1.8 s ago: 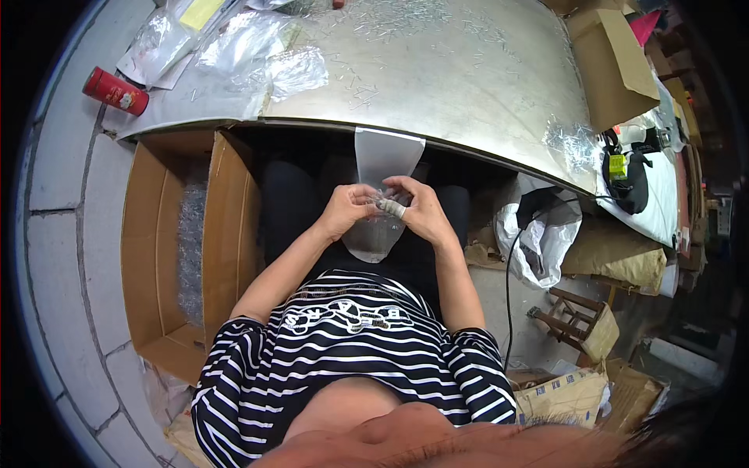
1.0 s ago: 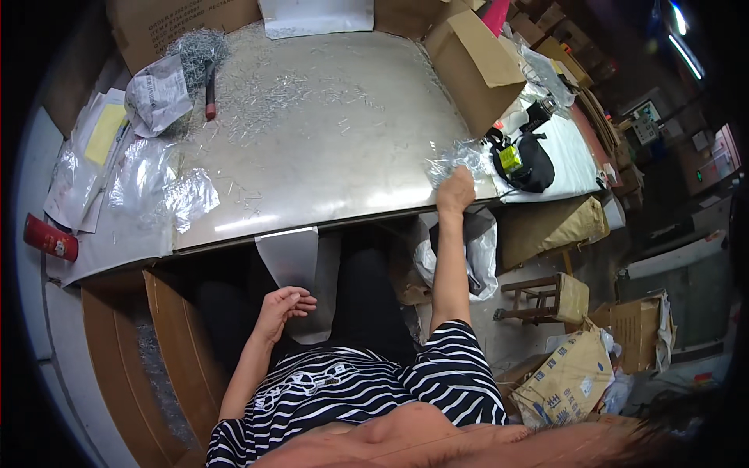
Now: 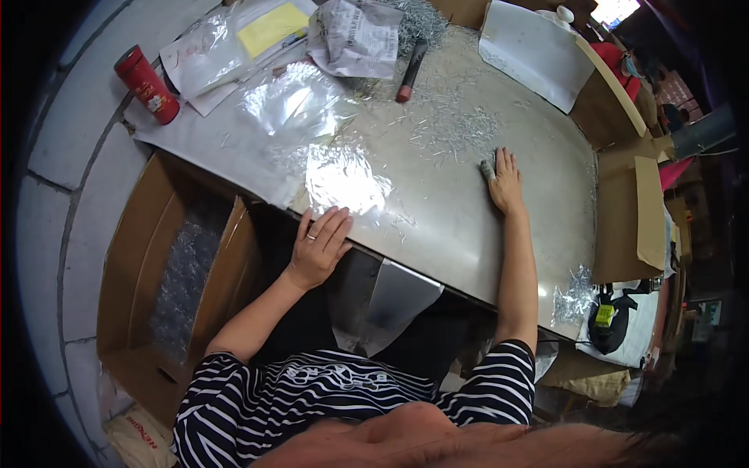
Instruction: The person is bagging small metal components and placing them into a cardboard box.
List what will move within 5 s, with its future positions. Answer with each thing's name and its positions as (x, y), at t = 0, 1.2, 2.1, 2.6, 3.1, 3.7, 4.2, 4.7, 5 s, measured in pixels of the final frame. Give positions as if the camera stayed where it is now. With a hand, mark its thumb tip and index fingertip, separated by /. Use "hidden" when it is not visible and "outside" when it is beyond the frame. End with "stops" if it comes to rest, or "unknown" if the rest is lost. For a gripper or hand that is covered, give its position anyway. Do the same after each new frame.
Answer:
small clear plastic bag: (336, 197) (373, 333) (371, 316) (360, 343) (400, 309) (568, 290) (570, 296) stops
small clear plastic bag: hidden hidden hidden hidden hidden (338, 190) (334, 208) (387, 292) (357, 348)
batch of small metal pins: (482, 140) (458, 222) (374, 316) (361, 348) (399, 306) (566, 288) hidden hidden hidden
batch of small metal pins: hidden (455, 131) (455, 131) (455, 131) (455, 131) (455, 131) (470, 159) (464, 211) (464, 211)
left hand: (346, 242)/(349, 219) (359, 321)/(358, 310) (351, 278)/(373, 309) (371, 337)/(375, 330) (340, 270)/(352, 244) (347, 243)/(352, 212) (343, 219)/(339, 224) (379, 271)/(381, 273) (359, 332)/(363, 330)
right hand: (484, 165)/(501, 149) (391, 329)/(393, 322) (426, 307)/(419, 280) (378, 341)/(369, 324) (424, 315)/(427, 309) (571, 284)/(581, 274) (457, 186)/(458, 164) (391, 283)/(395, 266) (360, 346)/(359, 339)

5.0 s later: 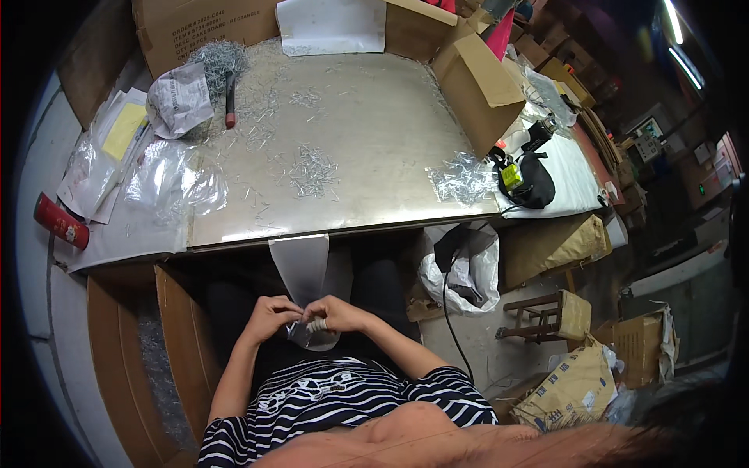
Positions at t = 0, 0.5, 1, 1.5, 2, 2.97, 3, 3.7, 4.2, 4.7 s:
small clear plastic bag: (307, 331) (313, 332) (307, 299) (309, 303) (313, 309) (312, 332) (314, 332) (305, 302) (404, 209) (447, 179)
batch of small metal pins: (311, 171) (311, 171) (309, 170) (300, 186) (306, 287) (314, 333) (316, 333) (306, 302) (404, 210) hidden
left hand: (298, 316)/(301, 313) (304, 323)/(301, 319) (298, 293)/(293, 284) (301, 291)/(312, 288) (283, 281)/(319, 282) (317, 314)/(321, 310) (316, 314)/(321, 312) (309, 307)/(308, 298) (288, 306)/(298, 304) (201, 240)/(202, 232)
right hand: (308, 328)/(305, 324) (321, 330)/(321, 326) (329, 191)/(325, 180) (296, 204)/(296, 182) (322, 242)/(312, 224) (320, 306)/(309, 296) (319, 309)/(309, 301) (315, 298)/(314, 286) (415, 192)/(415, 192) (364, 155)/(364, 139)

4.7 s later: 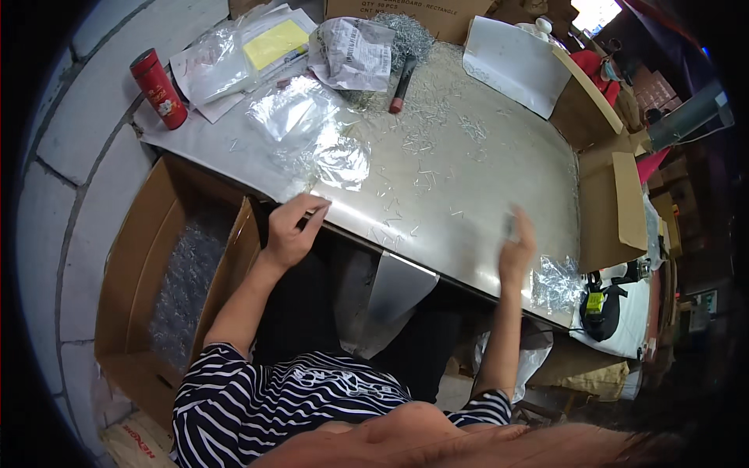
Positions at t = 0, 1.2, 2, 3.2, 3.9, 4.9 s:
small clear plastic bag: hidden (347, 181) (369, 191) (391, 218) (425, 239) (423, 263)
bunch of empty clear bags: (342, 161) (344, 179) (359, 185) (355, 206) (362, 213) (332, 152)
left hand: (321, 208)/(327, 202) (343, 225)/(337, 188) (345, 181)/(348, 167) (355, 231)/(366, 215) (345, 219)/(350, 212) (341, 173)/(333, 155)
right hand: (507, 221)/(514, 206) (384, 252)/(383, 222) (377, 248)/(364, 214) (393, 249)/(397, 235) (455, 233)/(454, 231) (455, 254)/(448, 254)

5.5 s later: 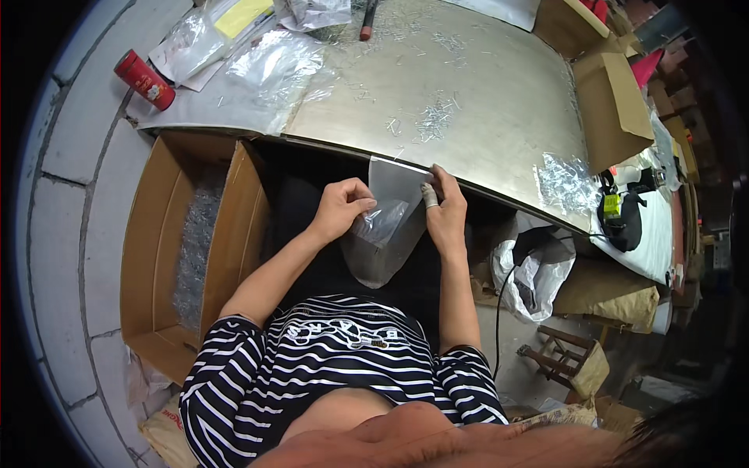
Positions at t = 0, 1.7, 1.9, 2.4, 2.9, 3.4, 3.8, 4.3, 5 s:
small clear plastic bag: (383, 219) (375, 232) (381, 244) (382, 244) (369, 256) (371, 246) (376, 229) (368, 219) (349, 203)
batch of small metal pins: (437, 117) (412, 124) (394, 150) (382, 233) (370, 255) (371, 246) (377, 228) (369, 219) (339, 202)
left hand: (375, 205)/(371, 204) (379, 215)/(383, 214) (364, 207)/(385, 221) (366, 224)/(389, 228) (380, 252)/(383, 238) (371, 222)/(382, 232) (369, 229)/(373, 220) (363, 214)/(368, 202) (347, 202)/(361, 191)
right hand: (428, 185)/(433, 171) (422, 115)/(420, 97) (398, 160)/(395, 133) (425, 231)/(416, 213) (389, 238)/(380, 224) (391, 234)/(389, 219) (385, 233)/(388, 211) (378, 221)/(383, 200) (362, 223)/(358, 200)

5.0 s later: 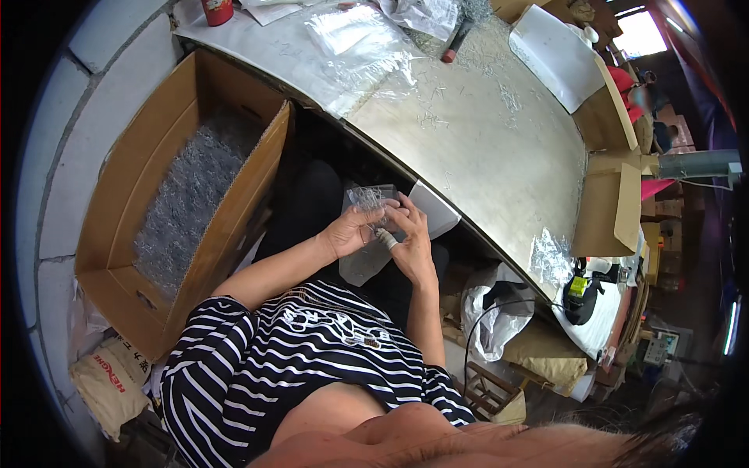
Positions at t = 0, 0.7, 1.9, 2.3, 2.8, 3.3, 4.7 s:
small clear plastic bag: (371, 208) (379, 213) (550, 251) stops
small clear plastic bag: hidden hidden hidden hidden (404, 91) (409, 132) (392, 248)
batch of small metal pins: hidden hidden (502, 69) (491, 121) (481, 153) (471, 168) (474, 170)
left hand: (378, 210)/(392, 204) (381, 211)/(398, 207) (390, 131)/(399, 113) (399, 126)/(409, 118) (389, 131)/(387, 99) (382, 161)/(394, 145) (379, 238)/(380, 222)
right hand: (383, 234)/(388, 211) (390, 222)/(389, 216) (500, 63)/(507, 60) (473, 105)/(485, 91) (468, 149)/(487, 134) (472, 171)/(479, 145) (468, 215)/(470, 208)

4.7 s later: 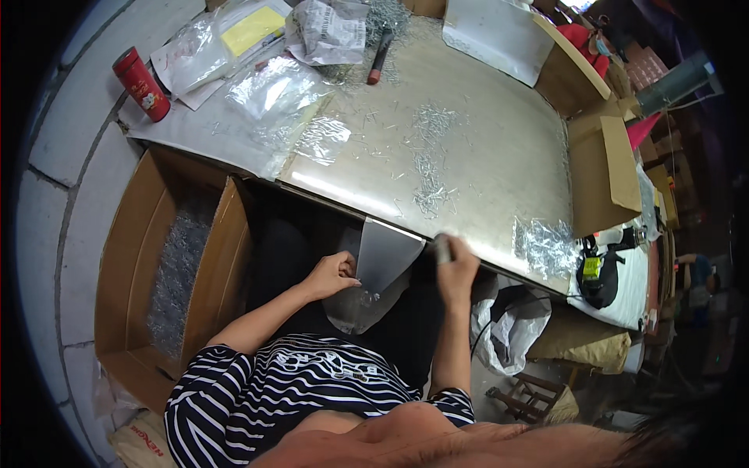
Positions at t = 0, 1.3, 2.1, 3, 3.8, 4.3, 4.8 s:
small clear plastic bag: (363, 295) (369, 298) (363, 292) (405, 279) (541, 246) stops
small clear plastic bag: (321, 139) (321, 139) (321, 139) (321, 139) (342, 186) (379, 247) (359, 310)
batch of small metal pins: (429, 190) (371, 298) (365, 294) (410, 283) hidden hidden hidden
batch of small metal pins: (434, 121) (434, 121) (434, 121) (434, 121) (427, 123) (429, 186) (429, 186)
left hand: (358, 284)/(356, 268) (366, 303)/(371, 292) (355, 306)/(367, 290) (365, 272)/(377, 266) (337, 211)/(341, 193) (363, 218)/(360, 220) (354, 296)/(344, 290)
right hand: (435, 239)/(437, 231) (380, 164)/(392, 140) (416, 278)/(410, 259) (421, 277)/(423, 272) (428, 134)/(438, 118) (398, 223)/(404, 204) (378, 305)/(376, 301)

